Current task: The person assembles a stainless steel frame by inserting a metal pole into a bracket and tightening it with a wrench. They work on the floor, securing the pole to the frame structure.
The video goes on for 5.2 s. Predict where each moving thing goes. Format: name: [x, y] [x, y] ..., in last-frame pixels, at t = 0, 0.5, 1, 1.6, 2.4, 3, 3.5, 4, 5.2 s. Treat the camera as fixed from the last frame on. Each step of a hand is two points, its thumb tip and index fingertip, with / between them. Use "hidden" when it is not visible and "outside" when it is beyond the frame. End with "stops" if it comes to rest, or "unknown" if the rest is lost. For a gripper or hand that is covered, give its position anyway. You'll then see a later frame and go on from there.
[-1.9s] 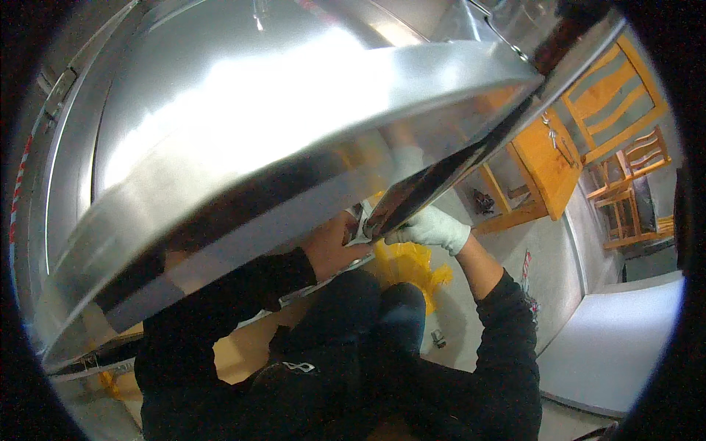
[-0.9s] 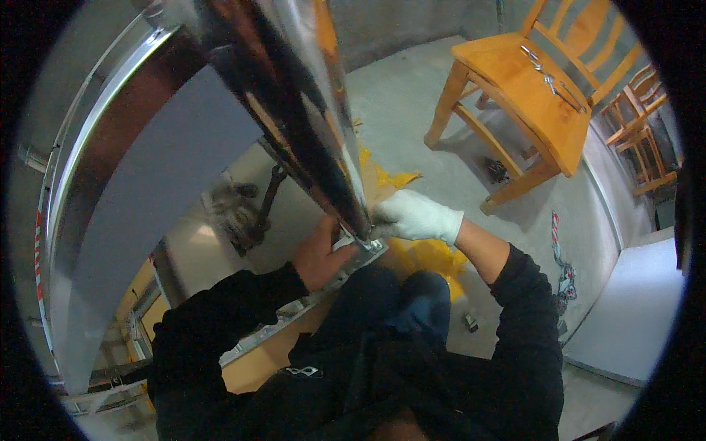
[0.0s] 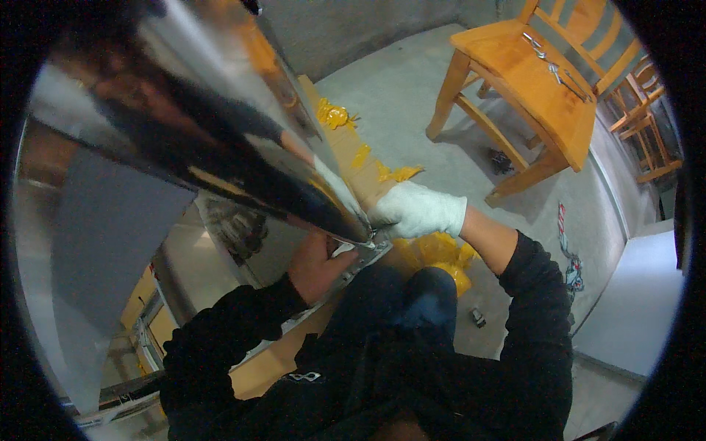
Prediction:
left hand: [353, 255]/[346, 230] [351, 260]/[343, 231] [353, 258]/[342, 227] [350, 259]/[341, 249] [361, 256]/[357, 240] [354, 253]/[350, 239] [345, 254]/[340, 247] [338, 259]/[339, 227] [338, 272]/[339, 231]
right hand: [385, 235]/[378, 224] [384, 232]/[380, 222] [381, 235]/[382, 222] [356, 248]/[383, 228] [356, 236]/[375, 220] [359, 244]/[374, 220] [346, 237]/[376, 223] [377, 235]/[382, 223] [377, 239]/[375, 226]

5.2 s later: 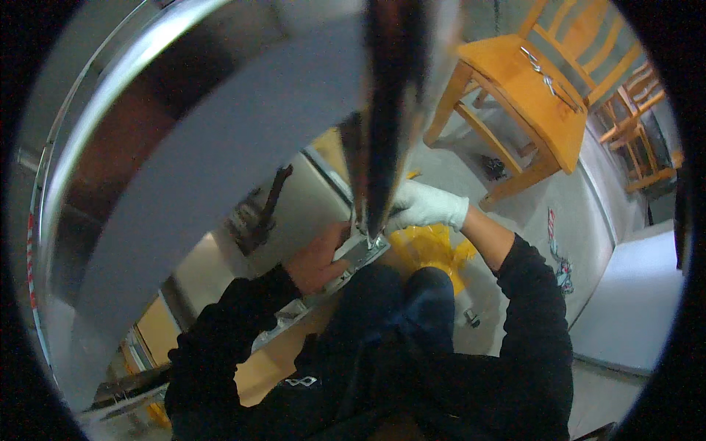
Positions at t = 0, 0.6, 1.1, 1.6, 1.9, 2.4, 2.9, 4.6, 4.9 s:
left hand: [348, 263]/[349, 223] [358, 271]/[359, 233] [360, 264]/[359, 232] [359, 263]/[358, 233] [360, 266]/[361, 233] [355, 269]/[353, 237] [363, 265]/[358, 231] [366, 260]/[360, 223] [365, 256]/[359, 221]
right hand: [387, 231]/[384, 220] [391, 237]/[382, 223] [368, 245]/[388, 229] [378, 244]/[389, 227] [396, 233]/[397, 222] [396, 235]/[391, 224] [383, 247]/[383, 222] [355, 209]/[369, 197] [357, 202]/[373, 197]

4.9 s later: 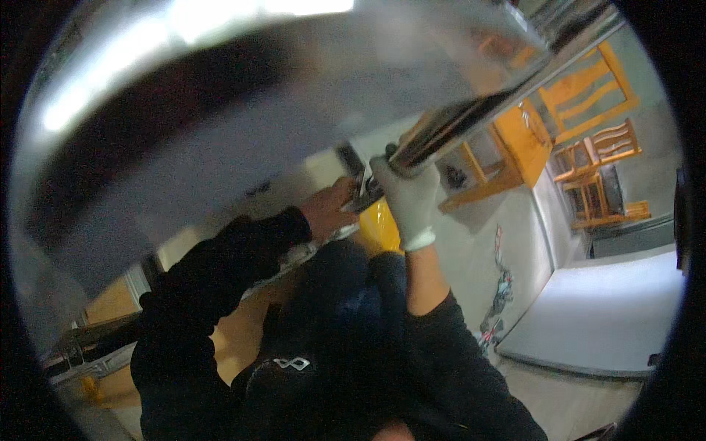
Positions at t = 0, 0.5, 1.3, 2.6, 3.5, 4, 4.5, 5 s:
right hand: [380, 159]/[391, 160] [420, 193]/[423, 170] [391, 199]/[391, 191] [390, 196]/[388, 189] [389, 198]/[383, 191] [386, 203]/[377, 191] [383, 207]/[380, 195] [384, 205]/[383, 193]

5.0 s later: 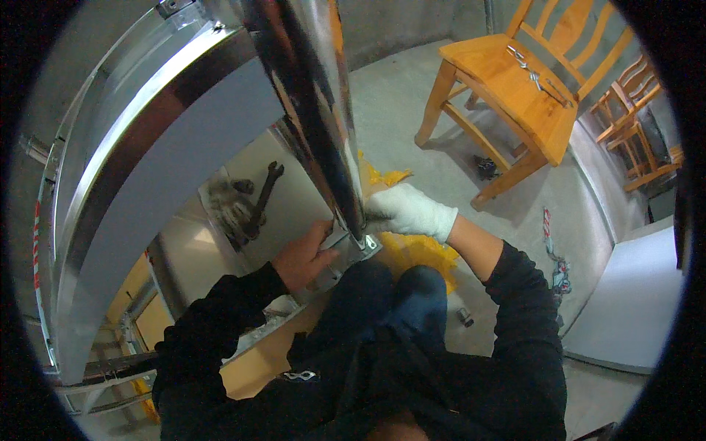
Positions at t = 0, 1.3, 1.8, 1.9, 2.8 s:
left hand: [334, 252]/[331, 227] [337, 249]/[323, 246] [340, 249]/[326, 247] [342, 248]/[329, 244] [321, 229]/[329, 217]

